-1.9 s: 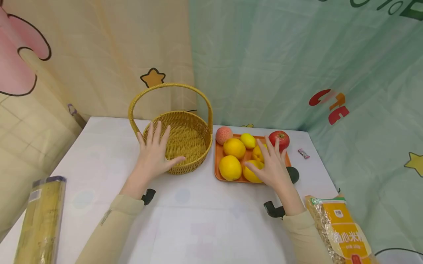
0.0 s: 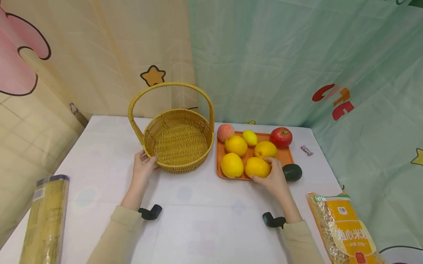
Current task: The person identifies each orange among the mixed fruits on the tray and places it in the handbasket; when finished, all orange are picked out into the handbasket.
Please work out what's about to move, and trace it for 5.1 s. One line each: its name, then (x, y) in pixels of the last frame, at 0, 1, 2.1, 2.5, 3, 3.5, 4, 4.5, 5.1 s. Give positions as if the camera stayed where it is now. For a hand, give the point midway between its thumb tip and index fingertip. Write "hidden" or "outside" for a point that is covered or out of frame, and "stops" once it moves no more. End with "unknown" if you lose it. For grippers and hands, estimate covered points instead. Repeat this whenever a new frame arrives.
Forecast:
orange: (257, 168) (256, 166) (170, 148) (165, 152) (166, 155) (169, 158) stops
right hand: (259, 168) (258, 166) (169, 148) (162, 152) (163, 154) (169, 145) (223, 135) (263, 137) (264, 146)

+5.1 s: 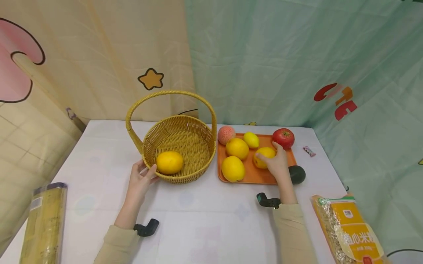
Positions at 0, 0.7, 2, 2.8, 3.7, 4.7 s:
orange: (265, 158) (266, 156) (209, 142) (184, 140) (171, 143) (174, 144)
right hand: (266, 148) (266, 154) (207, 139) (181, 136) (173, 141) (204, 148)

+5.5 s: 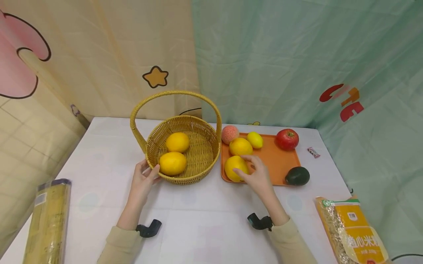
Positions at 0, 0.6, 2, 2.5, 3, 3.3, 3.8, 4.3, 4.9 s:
orange: (236, 169) (237, 169) (223, 153) (203, 151) (199, 146) (198, 143) (197, 142) (200, 141) (203, 142)
right hand: (236, 164) (237, 168) (224, 152) (203, 150) (197, 146) (197, 144) (195, 142) (197, 141) (213, 142)

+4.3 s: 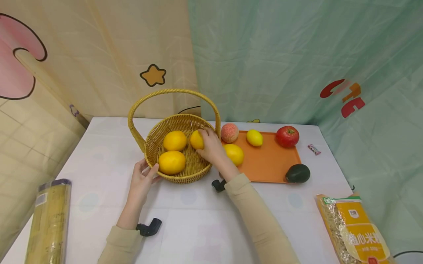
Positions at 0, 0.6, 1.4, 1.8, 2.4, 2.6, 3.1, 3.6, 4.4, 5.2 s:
orange: (232, 155) (232, 155) (232, 155) (231, 156) (229, 154) (230, 155) (233, 153) (225, 147) (198, 153) (195, 156)
right hand: (196, 140) (212, 140) (232, 150) (229, 152) (227, 152) (227, 153) (231, 151) (223, 144) (195, 151) (192, 156)

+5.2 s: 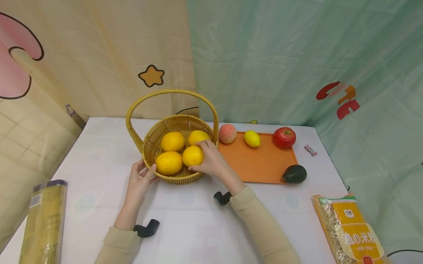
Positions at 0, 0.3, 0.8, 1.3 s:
right hand: (190, 157) (189, 159) (189, 157) (206, 147)

